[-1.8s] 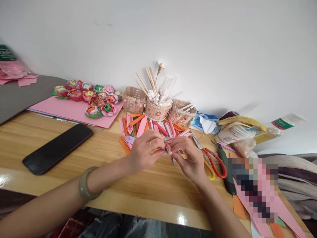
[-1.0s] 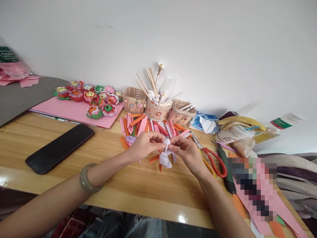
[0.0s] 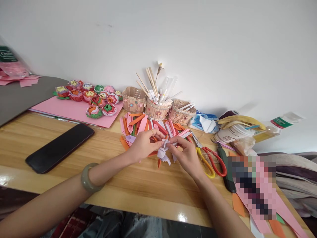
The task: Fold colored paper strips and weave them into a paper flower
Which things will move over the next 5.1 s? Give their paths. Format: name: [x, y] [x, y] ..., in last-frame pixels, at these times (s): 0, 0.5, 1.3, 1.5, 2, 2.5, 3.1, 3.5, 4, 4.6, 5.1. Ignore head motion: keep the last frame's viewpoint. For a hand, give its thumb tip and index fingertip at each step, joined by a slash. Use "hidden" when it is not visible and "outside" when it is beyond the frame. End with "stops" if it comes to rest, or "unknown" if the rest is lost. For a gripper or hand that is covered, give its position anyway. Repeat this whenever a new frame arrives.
lilac and orange paper flower: [163, 151] [164, 150] [165, 141] [164, 141] [162, 139] [165, 139] [166, 151] [164, 147] [164, 146] [164, 147] [165, 152]
left hand: [164, 142]/[164, 140] [163, 138]/[167, 137] [162, 135]/[161, 139] [160, 134]/[159, 137] [159, 131]/[158, 133] [160, 129]/[158, 130] [167, 140]/[166, 138] [166, 145]/[167, 140] [164, 143]/[168, 141] [165, 144]/[165, 143] [166, 145]/[166, 144]
right hand: [169, 144]/[167, 146] [170, 146]/[166, 146] [165, 144]/[168, 153] [164, 145]/[167, 154] [165, 145]/[170, 153] [170, 145]/[176, 155] [171, 145]/[169, 139] [169, 146]/[167, 141] [167, 147]/[167, 145] [169, 147]/[169, 149] [170, 144]/[171, 146]

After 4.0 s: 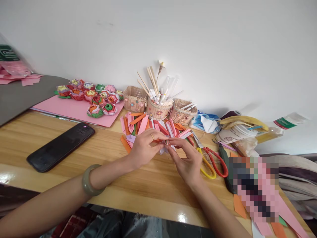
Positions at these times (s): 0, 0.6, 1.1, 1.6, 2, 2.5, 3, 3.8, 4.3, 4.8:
lilac and orange paper flower: [164, 146] [165, 147] [166, 152] [164, 154] [165, 151] [165, 152] [166, 149] [168, 144] [162, 144] [167, 150]
left hand: [165, 143]/[169, 141] [166, 144]/[165, 143] [167, 145]/[167, 144] [164, 145]/[165, 145] [164, 143]/[163, 143] [164, 145]/[162, 145] [165, 141]/[167, 140] [164, 137]/[164, 138] [159, 136]/[158, 136] [161, 148]/[160, 145]
right hand: [168, 147]/[168, 145] [169, 147]/[169, 149] [170, 144]/[171, 146] [167, 146]/[168, 146] [168, 144]/[169, 143] [167, 146]/[169, 148] [171, 145]/[169, 145] [173, 142]/[177, 151] [175, 141]/[179, 155] [169, 143]/[169, 144]

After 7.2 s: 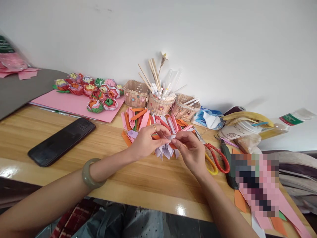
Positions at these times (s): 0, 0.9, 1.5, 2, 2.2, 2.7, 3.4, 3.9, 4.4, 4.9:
lilac and orange paper flower: [166, 147] [170, 152] [166, 149] [164, 148] [164, 149] [163, 147] [169, 145] [167, 136] [164, 136] [164, 135]
left hand: [170, 140]/[169, 137] [172, 144]/[167, 143] [169, 141]/[165, 142] [167, 142]/[165, 139] [168, 142]/[164, 140] [167, 141]/[166, 139] [170, 136]/[170, 137] [163, 133]/[164, 134] [160, 130]/[159, 132] [159, 128]/[158, 132]
right hand: [173, 141]/[173, 139] [170, 142]/[172, 143] [170, 141]/[172, 139] [170, 142]/[169, 143] [170, 143]/[170, 144] [171, 141]/[172, 143] [176, 142]/[173, 145] [172, 138]/[170, 146] [166, 141]/[167, 148] [164, 142]/[167, 150]

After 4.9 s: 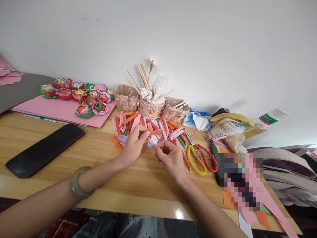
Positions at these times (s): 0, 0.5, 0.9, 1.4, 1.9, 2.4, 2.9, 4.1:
lilac and orange paper flower: [154, 138] [156, 138] [160, 145] [159, 148] [159, 146] [160, 143] [156, 156] [154, 153]
left hand: [148, 132]/[148, 135] [150, 130]/[149, 132] [156, 135]/[155, 136] [158, 141]/[160, 139] [156, 141]/[157, 140] [157, 142]/[157, 145] [161, 147]/[158, 144] [155, 143]/[156, 142]
right hand: [153, 145]/[156, 153] [160, 143]/[161, 154] [166, 138]/[163, 133] [160, 141]/[160, 137] [162, 142]/[160, 138] [164, 143]/[163, 140] [160, 145]/[163, 146] [161, 145]/[159, 147]

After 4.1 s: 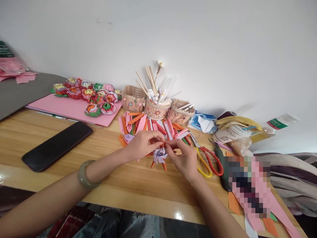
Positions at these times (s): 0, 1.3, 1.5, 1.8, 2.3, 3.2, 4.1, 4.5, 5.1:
lilac and orange paper flower: [160, 153] [163, 140] [161, 141] [160, 141] [158, 140] [163, 145] [165, 144] [167, 141] [170, 143]
left hand: [162, 144]/[163, 143] [163, 137]/[162, 137] [163, 139]/[162, 140] [161, 134]/[158, 136] [156, 130]/[155, 132] [162, 135]/[161, 136] [164, 145]/[166, 140] [165, 147]/[167, 143] [168, 150]/[165, 149]
right hand: [167, 147]/[165, 148] [170, 140]/[169, 142] [164, 143]/[164, 147] [163, 145]/[166, 150] [160, 147]/[162, 152] [168, 144]/[167, 138] [169, 145]/[167, 140] [170, 146]/[167, 143] [170, 148]/[166, 144]

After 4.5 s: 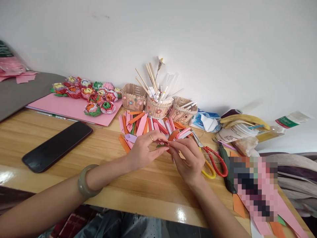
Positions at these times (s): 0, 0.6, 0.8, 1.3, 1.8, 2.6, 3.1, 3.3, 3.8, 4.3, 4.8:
lilac and orange paper flower: [168, 141] [171, 144] [171, 145] [169, 152] [167, 153] [163, 153] [164, 152] [164, 152] [165, 143] [159, 140] [159, 134]
left hand: [166, 149]/[168, 144] [169, 152]/[166, 151] [169, 152]/[165, 151] [170, 149]/[168, 143] [170, 150]/[165, 148] [164, 145]/[164, 145] [160, 142]/[162, 143] [164, 141]/[167, 139] [163, 138]/[163, 141] [157, 131]/[155, 134] [158, 126]/[157, 130]
right hand: [171, 147]/[168, 144] [171, 149]/[167, 145] [171, 149]/[168, 145] [169, 147]/[173, 149] [168, 150]/[172, 150] [169, 149]/[167, 149] [171, 148]/[168, 149] [171, 149]/[167, 149] [165, 144]/[166, 151] [158, 145]/[161, 154] [177, 141]/[177, 146]

